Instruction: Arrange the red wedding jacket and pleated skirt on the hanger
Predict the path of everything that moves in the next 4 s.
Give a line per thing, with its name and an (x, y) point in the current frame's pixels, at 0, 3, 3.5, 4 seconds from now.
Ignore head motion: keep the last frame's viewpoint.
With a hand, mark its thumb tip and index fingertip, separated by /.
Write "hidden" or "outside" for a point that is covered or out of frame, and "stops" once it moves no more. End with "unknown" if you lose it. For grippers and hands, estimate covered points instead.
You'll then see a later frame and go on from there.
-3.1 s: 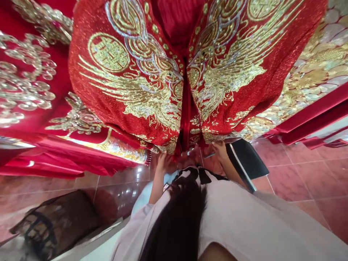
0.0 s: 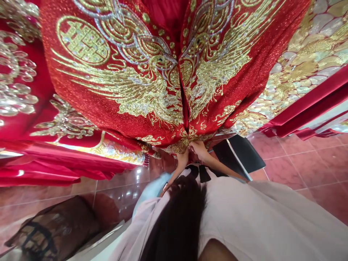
red gold-embroidered wedding jacket: (182, 87) (181, 93) (177, 93) (177, 91)
left hand: (189, 146)/(187, 147) (99, 14)/outside outside/(85, 30) outside/(93, 26)
right hand: (188, 143)/(190, 148) outside unknown

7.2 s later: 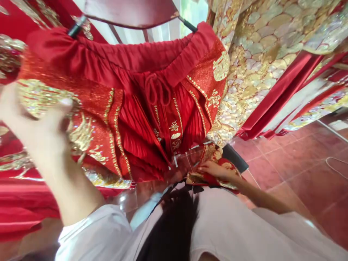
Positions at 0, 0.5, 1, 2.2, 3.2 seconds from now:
red gold-embroidered wedding jacket: (213, 168) (221, 171) (235, 175) stops
red pleated skirt: hidden (158, 112) (163, 119) stops

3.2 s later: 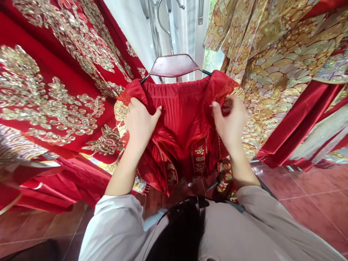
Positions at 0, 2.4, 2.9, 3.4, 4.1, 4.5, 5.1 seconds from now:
red pleated skirt: (179, 130) (184, 157) (183, 148) (189, 144) (203, 138) (196, 124) (178, 130)
maroon hanger with metal hook: (174, 65) (177, 64) (180, 63) (177, 64) (183, 67) (173, 65) (177, 64)
left hand: (157, 109)/(141, 106) (131, 133)/(131, 137) (118, 115)/(115, 119) (156, 87)/(162, 76) (215, 62)/(196, 75) (207, 59)/(201, 55) (145, 101)/(131, 92)
right hand: (220, 107)/(225, 105) (261, 81)/(243, 106) (257, 75)/(248, 92) (242, 86)/(242, 97) (244, 107)/(240, 98) (232, 32)/(223, 23) (217, 78)/(221, 79)

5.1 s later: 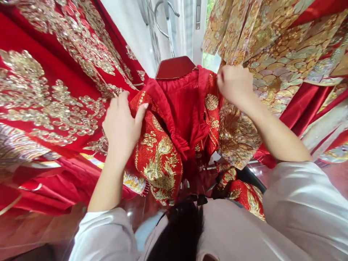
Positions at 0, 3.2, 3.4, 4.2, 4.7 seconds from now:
right hand: (213, 81)/(217, 82) (245, 82)/(232, 103) (241, 69)/(230, 93) (203, 131)/(211, 135) (189, 139)/(195, 146)

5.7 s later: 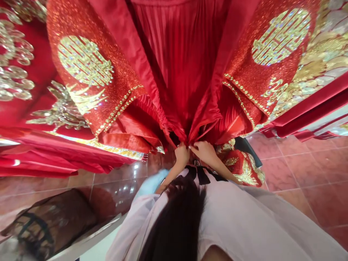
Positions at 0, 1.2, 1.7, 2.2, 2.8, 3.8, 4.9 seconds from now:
red pleated skirt: (182, 91) (183, 91) (184, 84) (184, 83) (182, 85) (184, 88) (182, 85)
left hand: (187, 145)/(185, 146) (186, 134)/(183, 132) (182, 122)/(183, 127) unknown
right hand: (191, 147)/(194, 151) (184, 119)/(184, 127) (183, 118)/(182, 126) (183, 118)/(180, 122) (182, 137)/(185, 142) (181, 131)/(183, 132) (177, 131)/(179, 133)

